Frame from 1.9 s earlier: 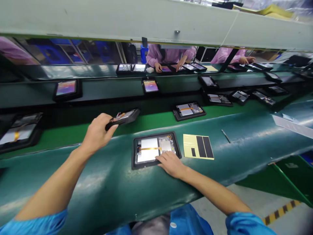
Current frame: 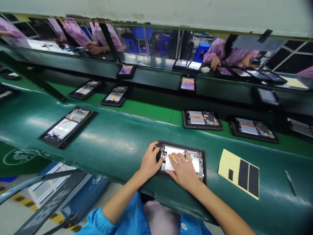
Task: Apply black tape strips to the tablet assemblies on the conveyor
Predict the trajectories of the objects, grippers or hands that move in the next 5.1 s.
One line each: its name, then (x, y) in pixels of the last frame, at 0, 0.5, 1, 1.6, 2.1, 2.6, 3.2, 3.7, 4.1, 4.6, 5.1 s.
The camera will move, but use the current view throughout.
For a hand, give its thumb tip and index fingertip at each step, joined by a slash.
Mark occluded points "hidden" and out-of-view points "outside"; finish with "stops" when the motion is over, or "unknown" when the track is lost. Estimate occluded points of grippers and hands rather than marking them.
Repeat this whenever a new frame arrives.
left hand: (160, 157)/(162, 150) (163, 156)/(163, 151) (163, 158)/(164, 153) (160, 166)/(166, 158) (159, 166)/(164, 158) (160, 167)/(166, 159) stops

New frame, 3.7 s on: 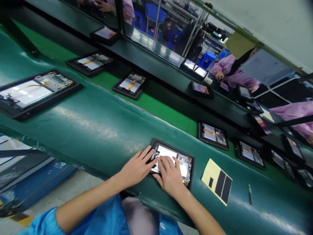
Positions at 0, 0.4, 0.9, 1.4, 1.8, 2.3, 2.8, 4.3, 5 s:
left hand: (152, 167)/(158, 158) (152, 167)/(158, 158) (152, 167)/(158, 158) (152, 167)/(158, 158) (152, 167)/(158, 158) (152, 166)/(157, 158) (151, 165)/(159, 159) (146, 163)/(151, 161) (152, 169)/(157, 162)
right hand: (153, 173)/(156, 160) (153, 173)/(156, 158) (152, 175)/(156, 160) (156, 171)/(156, 159) (159, 172)/(158, 159) (156, 173)/(156, 159) (158, 171)/(157, 159) (160, 161)/(160, 164) (161, 155)/(160, 158)

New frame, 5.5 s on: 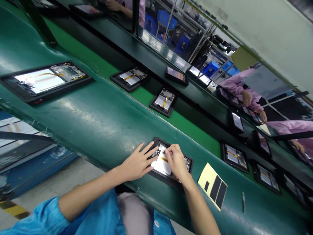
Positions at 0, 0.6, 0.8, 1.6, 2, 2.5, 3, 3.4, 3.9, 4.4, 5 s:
open black tablet assembly: (170, 163) (174, 163) (176, 163) (229, 137) stops
open black tablet assembly: (164, 101) (164, 101) (180, 104) (197, 155) (189, 153) (184, 168) (178, 167) (178, 166) (175, 165) (172, 165) (171, 163)
left hand: (154, 167)/(159, 157) (162, 127)/(163, 124) (166, 117)/(167, 117) (154, 167)/(155, 169) (137, 138)/(140, 134) (147, 146)/(154, 140) (156, 150)/(154, 148) (150, 158)/(158, 153) (151, 161)/(158, 154) stops
right hand: (167, 151)/(166, 154) (165, 182)/(164, 174) (165, 180)/(164, 172) (201, 147)/(213, 140) (183, 158)/(185, 148) (159, 163)/(158, 151) (157, 166)/(159, 153) (157, 166)/(160, 153) (157, 167)/(159, 153) (158, 166)/(160, 152) (159, 165)/(159, 151)

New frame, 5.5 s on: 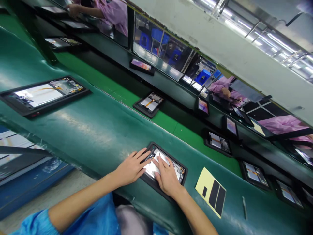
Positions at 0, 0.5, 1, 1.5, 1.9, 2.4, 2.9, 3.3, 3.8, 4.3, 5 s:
open black tablet assembly: (163, 168) (161, 170) (158, 168) (159, 166) (161, 167) (163, 172) (177, 152) (254, 159) stops
open black tablet assembly: (150, 103) (150, 103) (150, 103) (150, 103) (150, 103) (161, 109) (166, 108) (147, 134) (143, 137) (157, 188) (185, 181)
left hand: (145, 168)/(153, 159) (143, 167)/(152, 160) (142, 167)/(148, 163) (145, 171)/(152, 161) (148, 169)/(155, 159) (166, 128)/(164, 124) (162, 112)/(160, 113) (122, 149)/(124, 149) (125, 139)/(124, 134) (146, 168)/(152, 157) (152, 169)/(154, 162)
right hand: (156, 172)/(156, 157) (158, 164)/(155, 160) (155, 160)/(152, 161) (156, 158)/(153, 159) (162, 165)/(161, 159) (157, 191)/(155, 186) (176, 163)/(175, 162) (187, 150)/(189, 145) (175, 164)/(177, 156) unknown

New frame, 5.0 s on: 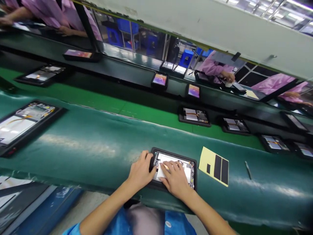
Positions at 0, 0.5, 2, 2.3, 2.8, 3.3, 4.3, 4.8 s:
small black tape strip: (208, 166) (208, 166) (208, 166) (208, 166) (208, 166) (208, 166) (210, 165) (216, 161)
left hand: (153, 165)/(153, 158) (151, 166)/(154, 162) (152, 175)/(158, 167) (151, 175)/(157, 168) (151, 175)/(158, 168) (152, 173)/(158, 166) (207, 180)/(208, 169) (207, 176)/(211, 169)
right hand: (159, 177)/(159, 165) (158, 179)/(158, 166) (158, 179)/(158, 167) (156, 180)/(158, 167) (157, 180)/(158, 167) (177, 173)/(175, 165) (211, 163)/(210, 166) (218, 160)/(216, 164)

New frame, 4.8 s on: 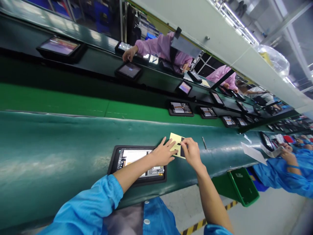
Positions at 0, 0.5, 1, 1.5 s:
small black tape strip: (180, 144) (135, 172) (125, 163) (126, 163)
left hand: (174, 158)/(177, 151) (120, 145)/(128, 139) (111, 178)/(120, 171) (121, 180)/(126, 165)
right hand: (182, 142)/(181, 146) (131, 174)/(132, 175) (127, 162)/(128, 164) (128, 160)/(128, 162)

